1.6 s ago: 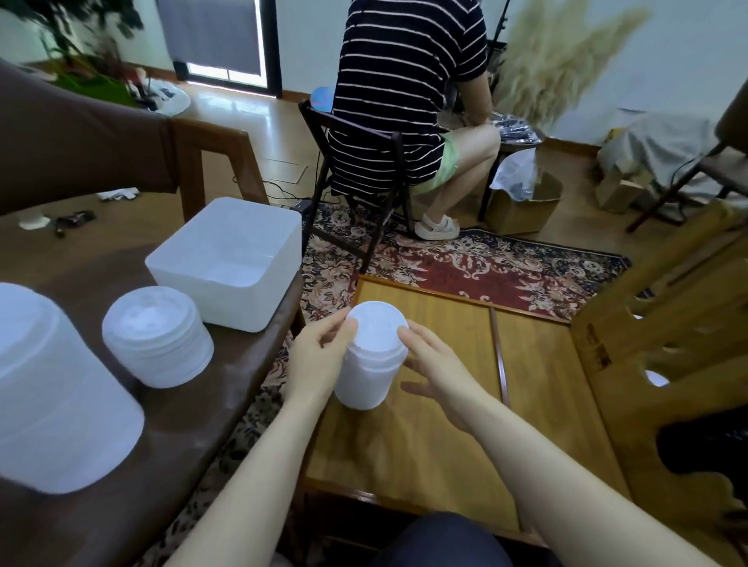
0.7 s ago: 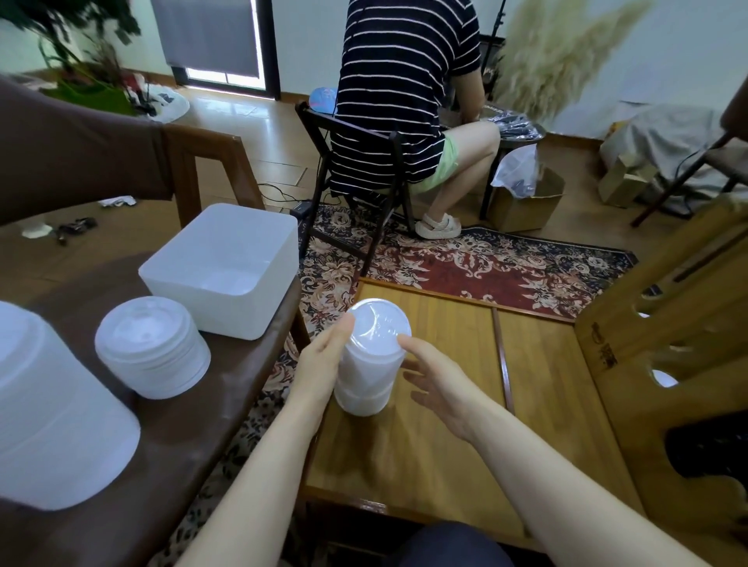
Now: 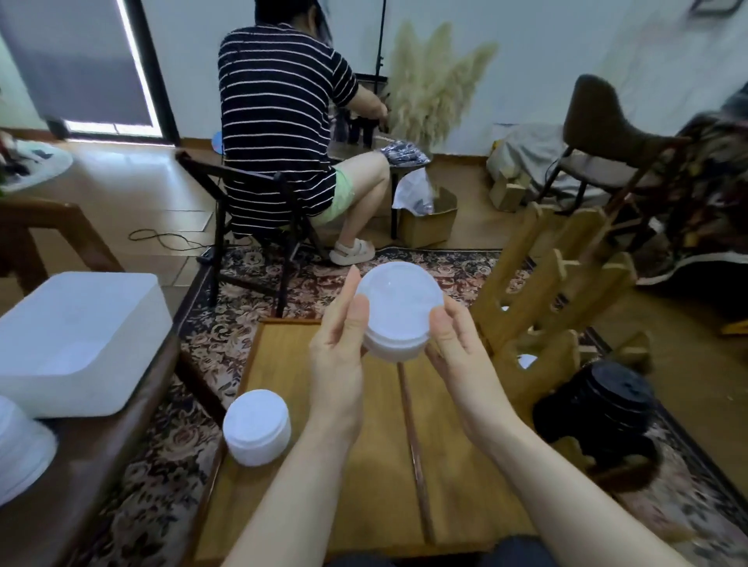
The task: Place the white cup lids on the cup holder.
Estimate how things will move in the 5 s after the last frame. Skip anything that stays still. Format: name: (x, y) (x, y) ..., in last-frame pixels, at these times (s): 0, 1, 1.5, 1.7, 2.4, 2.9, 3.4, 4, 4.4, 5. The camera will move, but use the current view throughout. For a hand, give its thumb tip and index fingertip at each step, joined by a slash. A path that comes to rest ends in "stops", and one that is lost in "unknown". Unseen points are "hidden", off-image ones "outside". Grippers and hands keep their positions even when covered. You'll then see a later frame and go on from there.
stack of white cup lids: (397, 311) (614, 309) (584, 330) (579, 334) (565, 343) (560, 347) (558, 353) (549, 349) stops
left hand: (368, 298)/(364, 271) (630, 308)/(620, 276) (602, 322)/(593, 298) (581, 310)/(581, 307) (556, 326)/(565, 314) (551, 334)/(559, 322) (542, 341)/(559, 335) (456, 357)/(457, 333) (243, 406)/(232, 378) (248, 426)/(237, 399)
right hand: (430, 305)/(422, 287) (692, 296)/(655, 275) (630, 322)/(611, 309) (626, 329)/(604, 315) (622, 309)/(584, 326) (633, 308)/(581, 326) (638, 316)/(580, 342) (595, 309)/(572, 296) (357, 394)/(349, 378) (275, 426)/(286, 418)

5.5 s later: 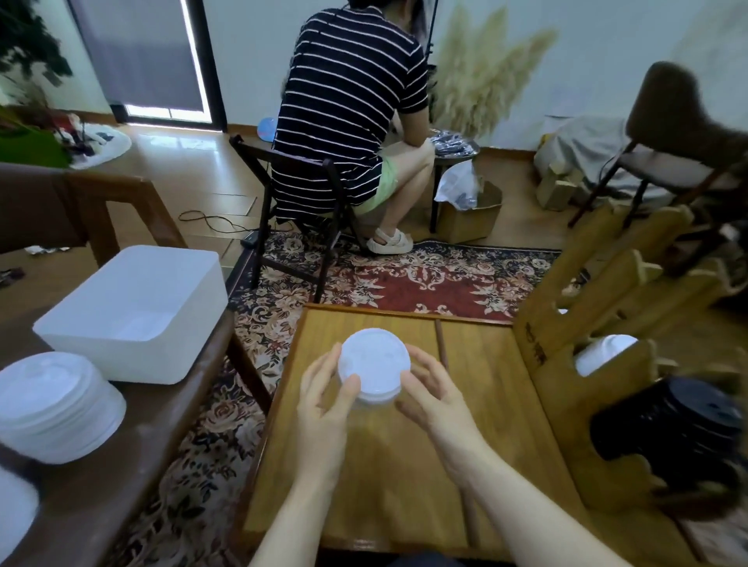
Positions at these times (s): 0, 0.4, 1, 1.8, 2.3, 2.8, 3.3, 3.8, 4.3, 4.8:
stack of white cup lids: (374, 366) (600, 325) (697, 317) (662, 347) (654, 342) stops
stack of white sip lids: (58, 407) (58, 407) (58, 407) (58, 407) (58, 407) (58, 407) (58, 407) (100, 395) (141, 383) (269, 360)
left hand: (359, 373)/(346, 343) (586, 328)/(591, 285) (689, 328)/(693, 289) (650, 339)/(640, 325) (564, 350)/(560, 313) (308, 389)/(296, 336) (116, 375)/(76, 318) (68, 364)/(69, 335) (57, 380)/(32, 367) (234, 369)/(200, 340)
right hand: (399, 373)/(400, 349) (658, 334)/(651, 298) outside/(741, 292) (705, 345)/(693, 330) (673, 336)/(662, 304) (406, 375)/(396, 336) (181, 433)/(168, 394) (117, 412)/(141, 366) (112, 396)/(123, 376) (278, 374)/(277, 341)

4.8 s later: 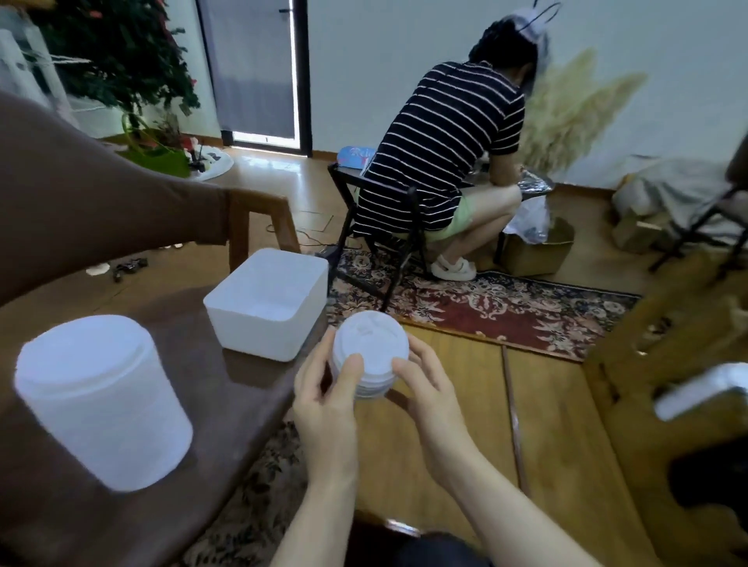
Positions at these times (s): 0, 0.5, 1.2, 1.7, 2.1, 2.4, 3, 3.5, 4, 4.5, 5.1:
stack of white sip lids: (369, 353) (724, 279) outside (702, 349) (683, 358) (683, 352) (684, 355) (673, 349) stops
stack of white sip lids: (89, 374) (89, 374) (89, 374) (89, 374) (89, 374) (89, 374) (89, 374) (89, 374) (89, 374) (89, 374) (111, 375)
left hand: (365, 349)/(339, 324) (734, 266)/(712, 244) outside/(733, 271) (719, 311)/(681, 316) (710, 319)/(660, 333) (685, 327)/(675, 335) (675, 339)/(651, 338) (652, 324)/(647, 316) (587, 242)/(572, 231) (219, 202)/(190, 173) (67, 350)/(25, 368)
right hand: (390, 360)/(389, 334) outside outside outside/(740, 326) (728, 339)/(711, 341) (722, 334)/(715, 334) (716, 344)/(706, 341) outside/(737, 330) (712, 212)/(688, 207) (344, 214)/(330, 200) (102, 347)/(157, 345)

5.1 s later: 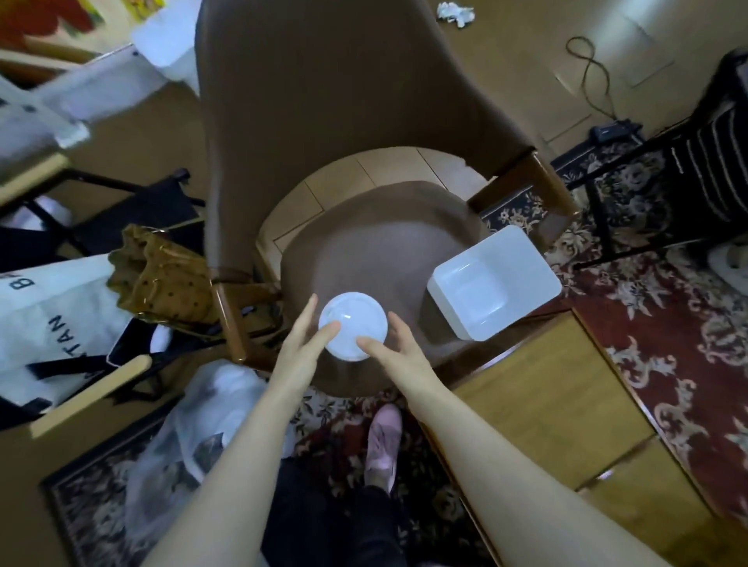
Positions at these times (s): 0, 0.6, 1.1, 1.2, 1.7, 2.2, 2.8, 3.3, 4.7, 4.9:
stack of white sip lids: (353, 326) (391, 332) (692, 499) outside outside outside outside outside hidden hidden
left hand: (339, 320)/(318, 292) (384, 325)/(373, 292) outside/(728, 476) outside outside outside outside outside (353, 327)/(347, 296) (345, 335)/(323, 306)
right hand: (356, 335)/(384, 309) (404, 358)/(420, 322) outside outside outside outside outside outside (432, 368)/(440, 335) (377, 352)/(403, 323)

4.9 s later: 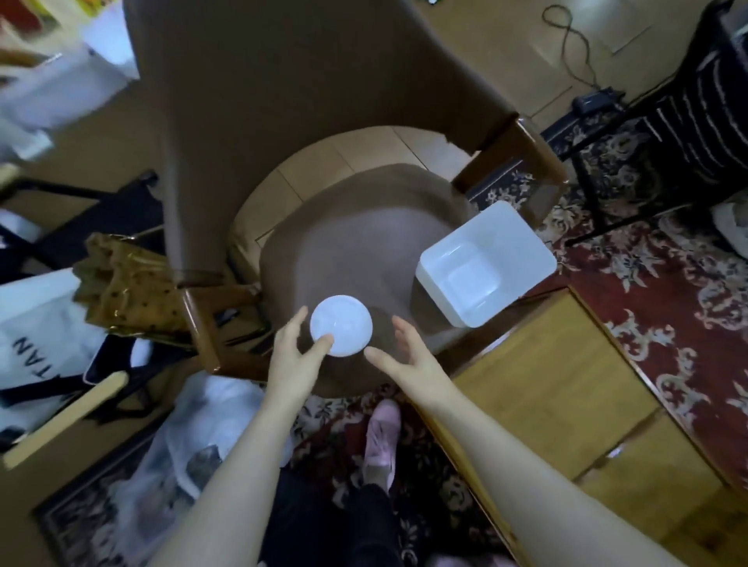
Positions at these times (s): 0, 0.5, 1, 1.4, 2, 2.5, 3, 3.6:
stack of white sip lids: (341, 325) (342, 324) (467, 349) (696, 465) outside outside outside outside
left hand: (329, 333)/(305, 304) (331, 316)/(317, 305) (455, 347)/(439, 322) (684, 464)/(648, 416) outside outside outside outside
right hand: (364, 348)/(391, 314) (344, 328)/(365, 313) (484, 368)/(482, 341) (742, 515)/(699, 454) outside outside outside outside

